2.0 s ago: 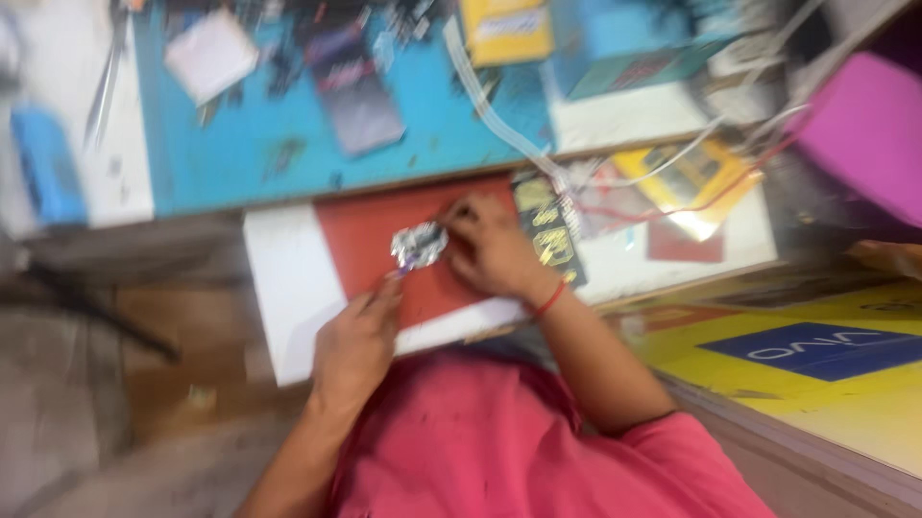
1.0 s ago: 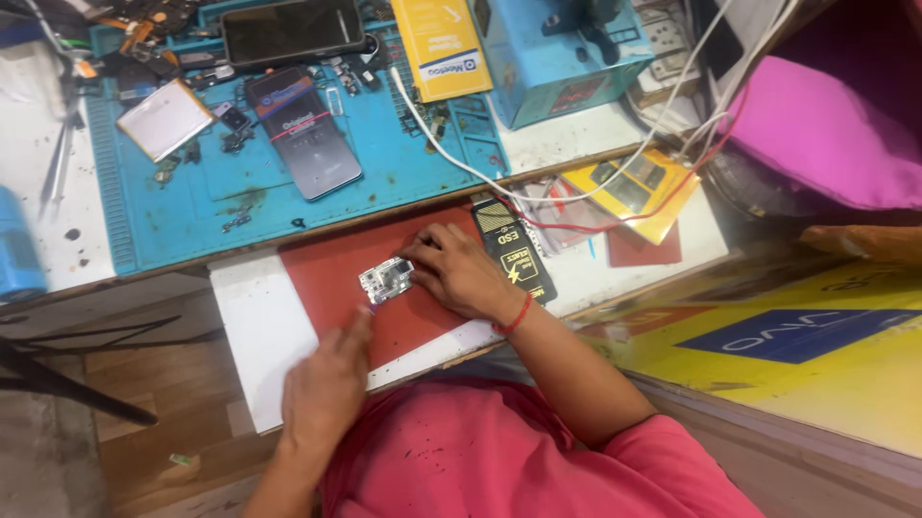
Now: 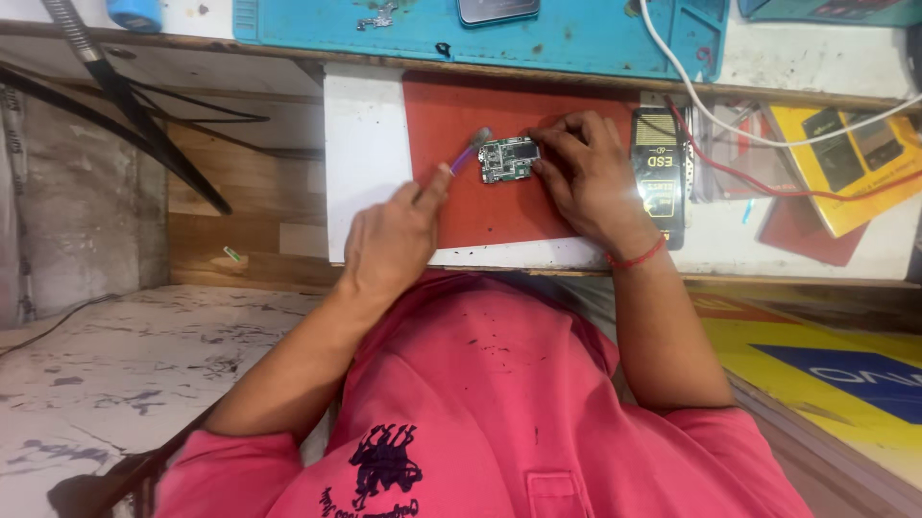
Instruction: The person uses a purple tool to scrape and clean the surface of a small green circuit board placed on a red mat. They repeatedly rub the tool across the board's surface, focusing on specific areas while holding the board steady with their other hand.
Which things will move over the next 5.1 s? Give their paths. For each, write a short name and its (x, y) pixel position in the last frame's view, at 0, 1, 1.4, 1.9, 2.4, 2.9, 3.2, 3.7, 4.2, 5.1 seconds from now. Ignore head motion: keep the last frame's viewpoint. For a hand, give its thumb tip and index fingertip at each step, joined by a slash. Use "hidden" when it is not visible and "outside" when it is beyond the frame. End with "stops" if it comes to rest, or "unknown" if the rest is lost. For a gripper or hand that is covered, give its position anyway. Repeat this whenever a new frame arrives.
purple toothbrush: (457, 163) (512, 191) (593, 140) (520, 171) (534, 163) (537, 139) (546, 156) (539, 173) (550, 161) (521, 163)
small green circuit board: (509, 160) (508, 153) (508, 153) (523, 148) (526, 154) (519, 151) (528, 144) (527, 154) (523, 159) (513, 165)
left hand: (428, 220)/(452, 178) (485, 209)/(513, 215) (506, 189)/(487, 134) (509, 177)/(493, 127) (509, 182)/(494, 134) (509, 180)/(492, 122) (508, 183)/(494, 139) (509, 184)/(493, 142) (504, 184)/(489, 150) (504, 187)/(488, 141)
right hand: (535, 163)/(531, 131) (514, 224)/(496, 195) (598, 180)/(599, 142) (574, 208)/(534, 159) (579, 201)/(544, 152) (569, 199)/(535, 154) (577, 213)/(553, 158) (578, 205)/(554, 157) (581, 208)/(559, 163) (551, 211)/(527, 174)

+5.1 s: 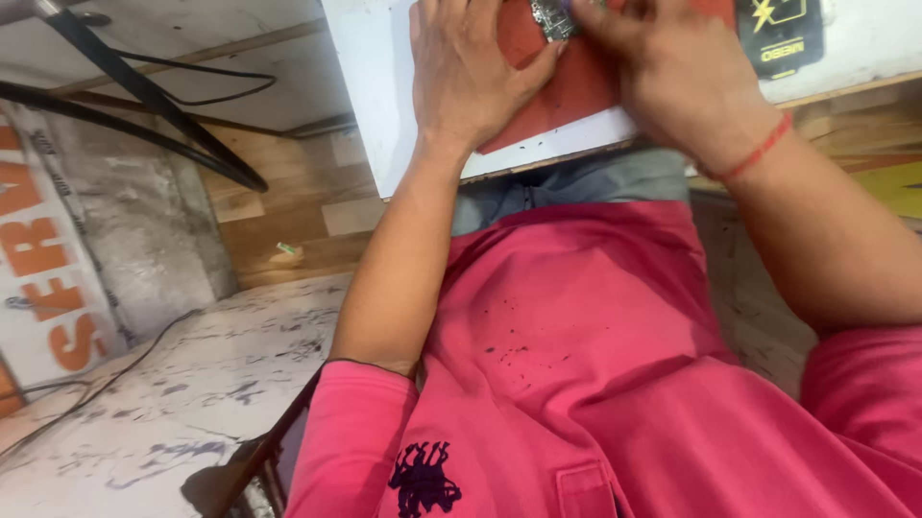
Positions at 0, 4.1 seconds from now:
purple toothbrush: (566, 7) (568, 30)
small green circuit board: (556, 13) (575, 1)
right hand: (624, 63)/(579, 21) (646, 98)/(586, 38)

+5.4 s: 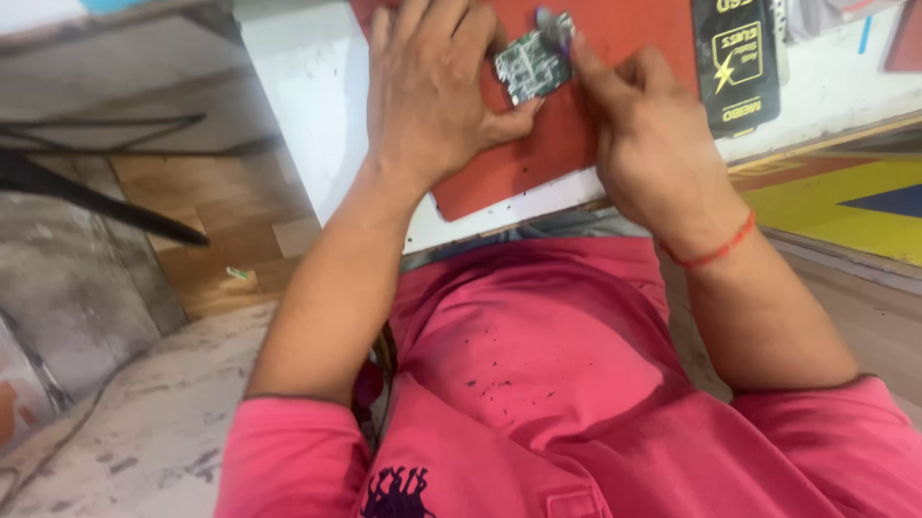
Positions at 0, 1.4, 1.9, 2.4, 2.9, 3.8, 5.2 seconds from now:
purple toothbrush: (565, 43) (551, 71) (545, 81) (529, 90) (543, 79) (573, 65) (565, 41)
right hand: (608, 116)/(581, 64) (602, 111)/(556, 57) (616, 110)/(571, 70) (609, 117)/(559, 77) (609, 112)/(553, 70) (632, 137)/(590, 80) (612, 128)/(565, 90)

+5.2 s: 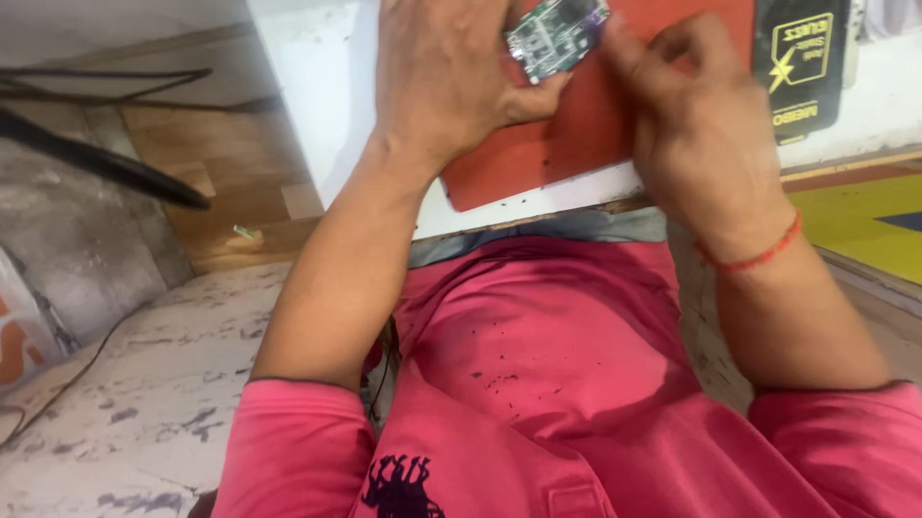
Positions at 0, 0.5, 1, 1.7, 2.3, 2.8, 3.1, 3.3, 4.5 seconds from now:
purple toothbrush: (599, 17) (563, 73) (577, 50) (585, 42) (549, 66) (556, 60) (536, 45) (605, 21) (575, 52)
small green circuit board: (556, 35) (554, 41) (556, 30) (536, 47) (552, 40) (547, 40) (549, 44) (551, 37) (567, 43)
left hand: (540, 81)/(507, 22) (544, 91)/(508, 19) (553, 86)/(515, 12) (533, 101)/(489, 7) (525, 97)/(489, 16) (534, 90)/(487, 6) (532, 93)/outside (531, 100)/(497, 32) (543, 90)/(505, 27)
right hand: (642, 117)/(594, 73) (626, 104)/(577, 60) (636, 108)/(594, 52) (644, 112)/(586, 57) (644, 108)/(566, 57) (622, 124)/(562, 63) (617, 125)/(553, 66) (658, 125)/(596, 66) (643, 103)/(602, 55)

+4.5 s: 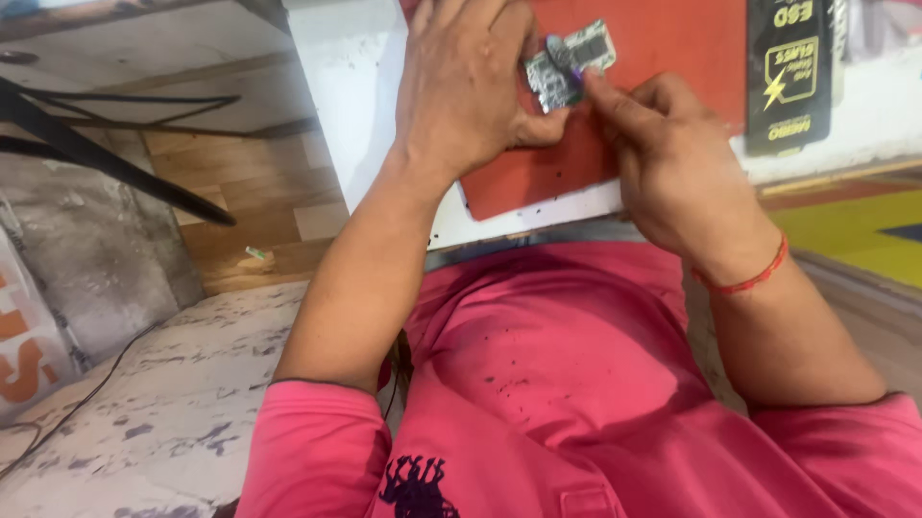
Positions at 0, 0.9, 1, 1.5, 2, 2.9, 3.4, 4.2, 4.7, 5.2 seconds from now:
purple toothbrush: (576, 73) (579, 92) (596, 70) (568, 98) (484, 31) (502, 114) (482, 101) (478, 95) (467, 114) (475, 93)
small green circuit board: (569, 65) (566, 61) (566, 50) (565, 63) (531, 62) (538, 69) (518, 64) (514, 63) (509, 59) (512, 41)
left hand: (546, 108)/(512, 49) (553, 99)/(518, 27) (550, 99)/(518, 33) (547, 97)/(522, 30) (520, 34)/outside (475, 185)/(494, 130) (467, 169)/(483, 117) (470, 175)/(478, 115) (468, 182)/(466, 126) (472, 177)/(475, 115)
right hand: (640, 121)/(602, 76) (634, 131)/(600, 86) (631, 118)/(607, 75) (646, 118)/(595, 80) (544, 48)/(540, 21) (581, 81)/(546, 32) (534, 101)/(542, 29) (539, 94)/(529, 30) (533, 81)/(523, 14) (548, 70)/(521, 5)

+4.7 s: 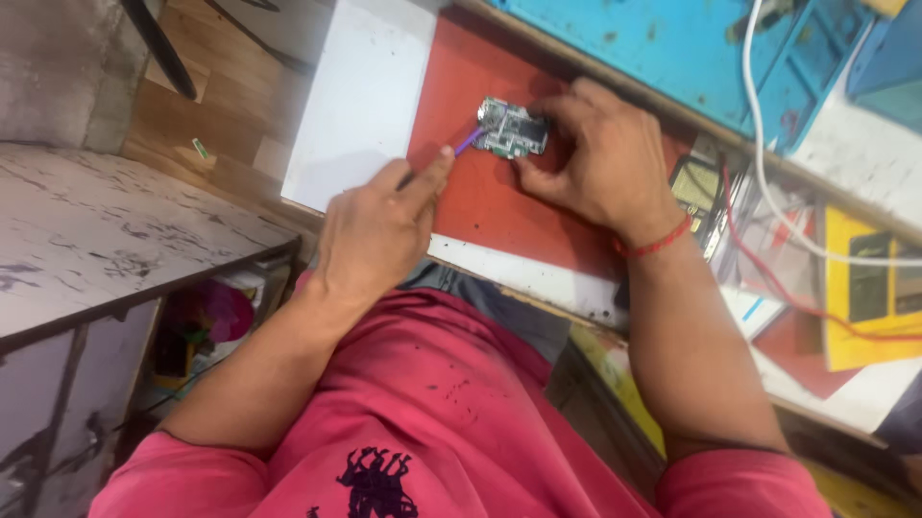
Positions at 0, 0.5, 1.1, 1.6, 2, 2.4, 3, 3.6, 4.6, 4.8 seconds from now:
purple toothbrush: (460, 148) (473, 137) (480, 151) (453, 129) (481, 146) (460, 118) (464, 136) (446, 107) (477, 121) (473, 124)
small green circuit board: (511, 129) (520, 118) (504, 116) (507, 115) (513, 118) (515, 117) (508, 110) (508, 113) (499, 104) (501, 110)
left hand: (431, 199)/(454, 156) (436, 197)/(465, 152) (423, 190)/(462, 145) (418, 183)/(449, 137) (416, 189)/(456, 140) (416, 181)/(460, 134) (414, 178)/(451, 127) (408, 165)/(441, 115) (427, 189)/(466, 141) (426, 184)/(460, 133)
right hand: (520, 155)/(537, 106) (533, 154)/(539, 99) (538, 143)/(545, 106) (533, 144)/(543, 110) (527, 146)/(546, 94) (523, 145)/(544, 97) (527, 142)/(543, 102) (544, 145)/(548, 106) (544, 136)/(552, 109) (543, 142)/(554, 114)

